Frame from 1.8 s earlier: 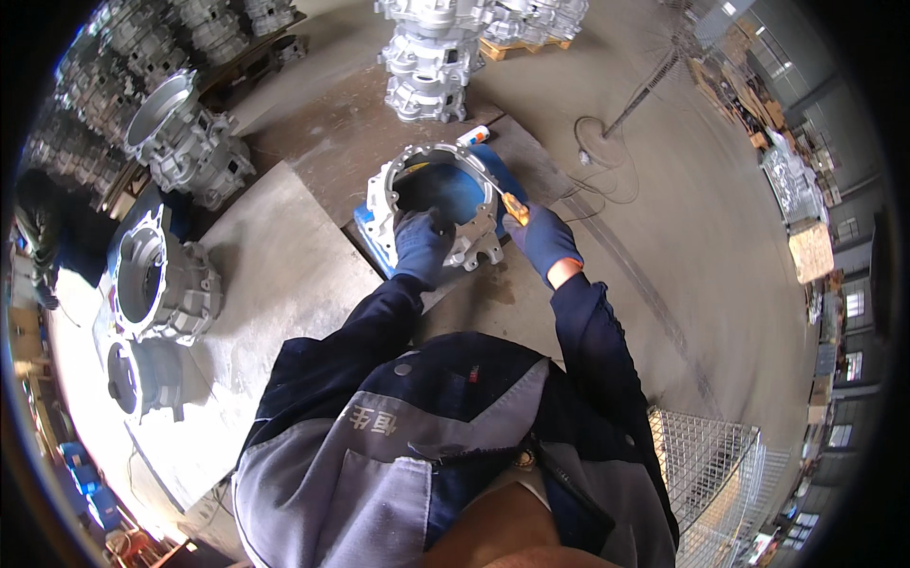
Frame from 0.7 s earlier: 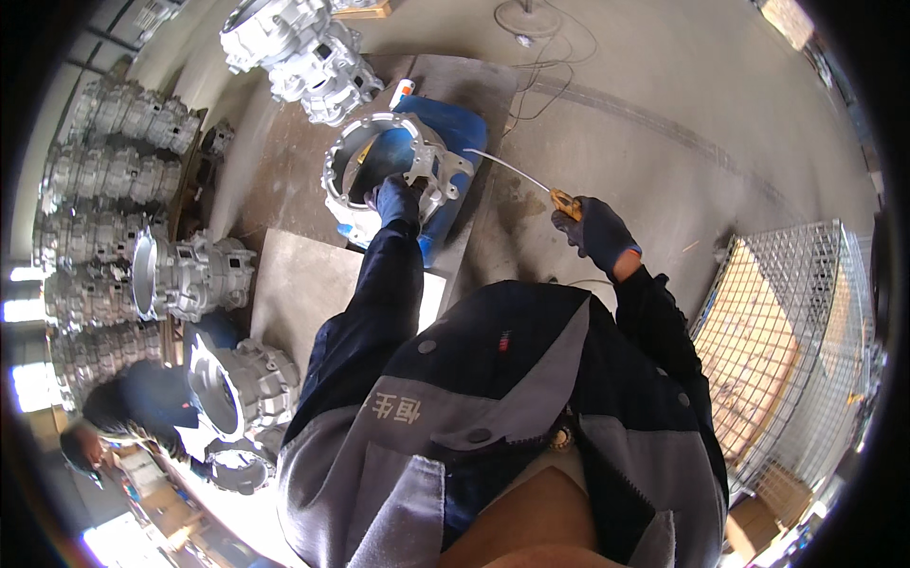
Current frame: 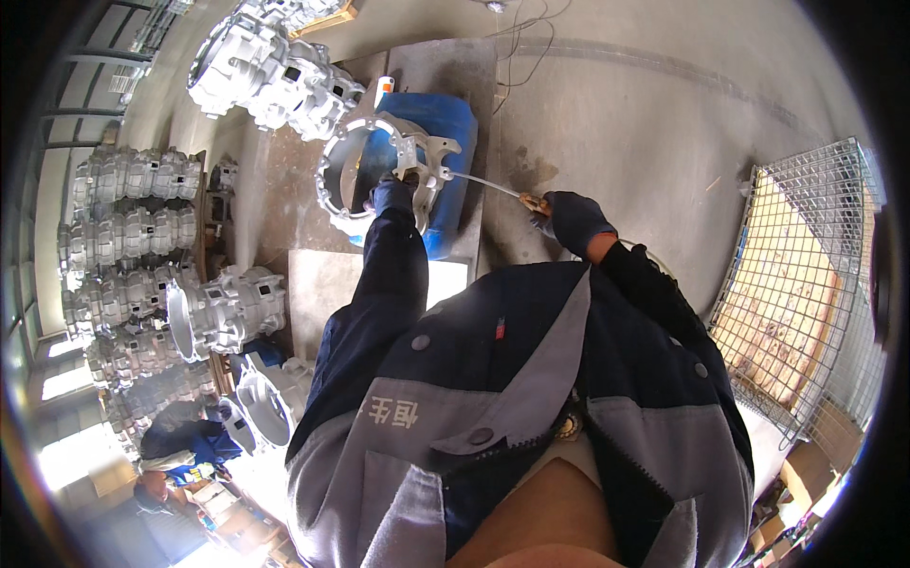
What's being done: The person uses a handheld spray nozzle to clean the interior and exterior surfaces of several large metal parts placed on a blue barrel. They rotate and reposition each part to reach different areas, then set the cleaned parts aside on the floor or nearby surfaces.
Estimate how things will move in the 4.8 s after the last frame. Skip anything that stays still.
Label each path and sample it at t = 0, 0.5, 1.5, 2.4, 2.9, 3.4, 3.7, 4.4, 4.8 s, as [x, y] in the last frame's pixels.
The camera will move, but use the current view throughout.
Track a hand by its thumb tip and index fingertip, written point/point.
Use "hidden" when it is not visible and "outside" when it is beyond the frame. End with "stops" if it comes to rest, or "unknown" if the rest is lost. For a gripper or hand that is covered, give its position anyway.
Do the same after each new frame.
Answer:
orange spray gun with long nozzle: [532, 203] [529, 170] [546, 178] [540, 163] [548, 173] [539, 178] [551, 209] [553, 212] [568, 194]
left hand: [417, 170]/[391, 178] [414, 173]/[389, 178] [424, 166]/[407, 167] [421, 171]/[402, 168] [423, 164]/[408, 170] [406, 196]/[391, 198] [413, 186]/[398, 193] [414, 187]/[399, 195] [422, 184]/[404, 185]
right hand: [532, 216]/[550, 209] [516, 187]/[524, 190] [540, 192]/[543, 197] [531, 184]/[534, 185] [536, 196]/[548, 194] [531, 200]/[541, 200] [553, 229]/[547, 226] [554, 231]/[541, 222] [561, 218]/[558, 216]

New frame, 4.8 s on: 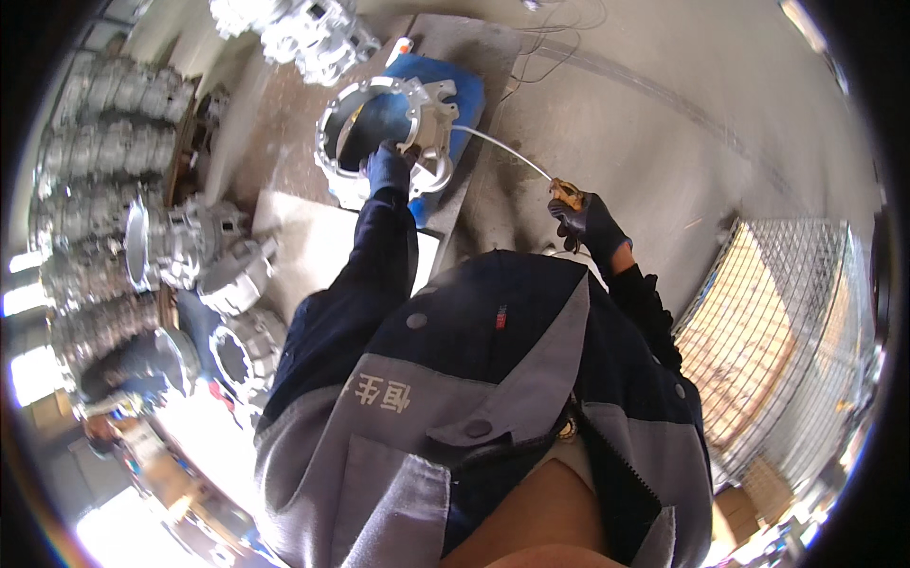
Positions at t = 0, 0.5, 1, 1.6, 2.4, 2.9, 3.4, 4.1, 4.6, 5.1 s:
silver ring-shaped metal housing: [384, 139] [378, 147] [378, 147] [380, 140] [386, 148] [386, 148] [386, 148] [388, 146] [393, 124] [382, 93]
orange spray gun with long nozzle: [563, 192] [447, 198] [429, 103] [540, 172] [508, 234] [478, 235] [481, 219] [579, 144] [591, 140] [468, 90]
left hand: [417, 149]/[398, 146] [358, 251]/[361, 250] [408, 300]/[410, 303] [393, 176]/[369, 159] [317, 190]/[318, 186] [386, 285]/[385, 285] [390, 275]/[388, 275] [401, 126]/[395, 127] [448, 85]/[444, 81] [459, 46]/[455, 36]
right hand: [552, 212]/[548, 211] [451, 211]/[460, 189] [431, 128]/[440, 110] [527, 177]/[516, 172] [522, 232]/[520, 223] [490, 230]/[482, 212] [496, 223]/[495, 199] [571, 162]/[568, 137] [579, 157]/[582, 132] [488, 122]/[483, 113]

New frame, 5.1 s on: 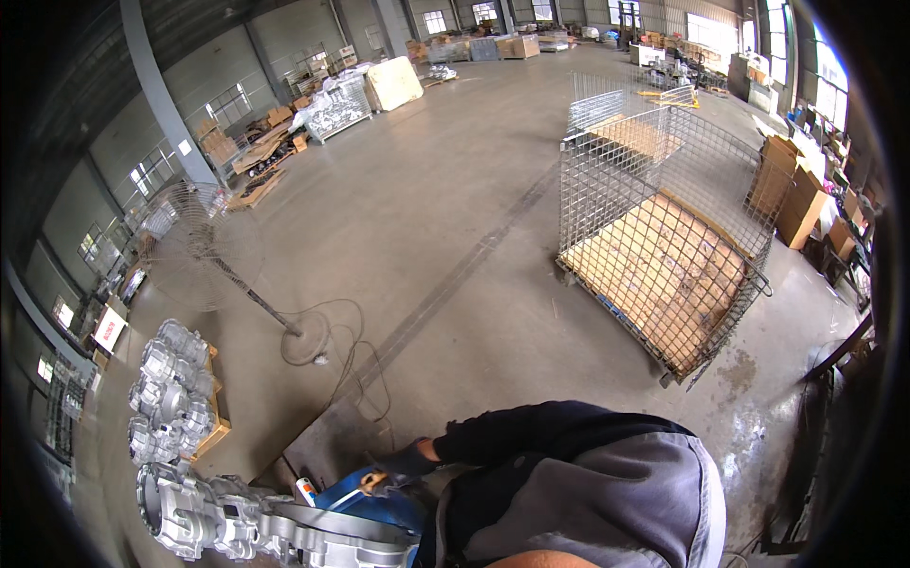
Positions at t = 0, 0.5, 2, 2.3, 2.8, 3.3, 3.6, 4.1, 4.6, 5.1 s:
silver ring-shaped metal housing: [341, 541] [350, 533] [351, 538] [354, 541] [355, 541] [349, 542] [351, 542] [352, 538] [360, 565] outside
orange spray gun with long nozzle: [373, 483] [386, 496] [382, 464] [373, 466] [381, 466] [450, 472] [443, 475] [433, 474] [416, 428] [403, 442]
left hand: [335, 473]/[326, 468] [333, 466]/[319, 458] [287, 514]/[272, 507] [284, 518]/[275, 517] [276, 526]/[268, 530] [263, 528]/[258, 529] [266, 532]/[257, 529] [269, 531]/[261, 526] [302, 549]/[294, 556] outside
right hand: [406, 484]/[397, 482] [413, 483]/[405, 478] [394, 481]/[403, 478] [394, 482]/[393, 483] [397, 479]/[396, 480] [465, 480]/[453, 483] [471, 480]/[448, 479] [456, 485]/[445, 478] [419, 442]/[407, 439] [408, 455]/[395, 454]

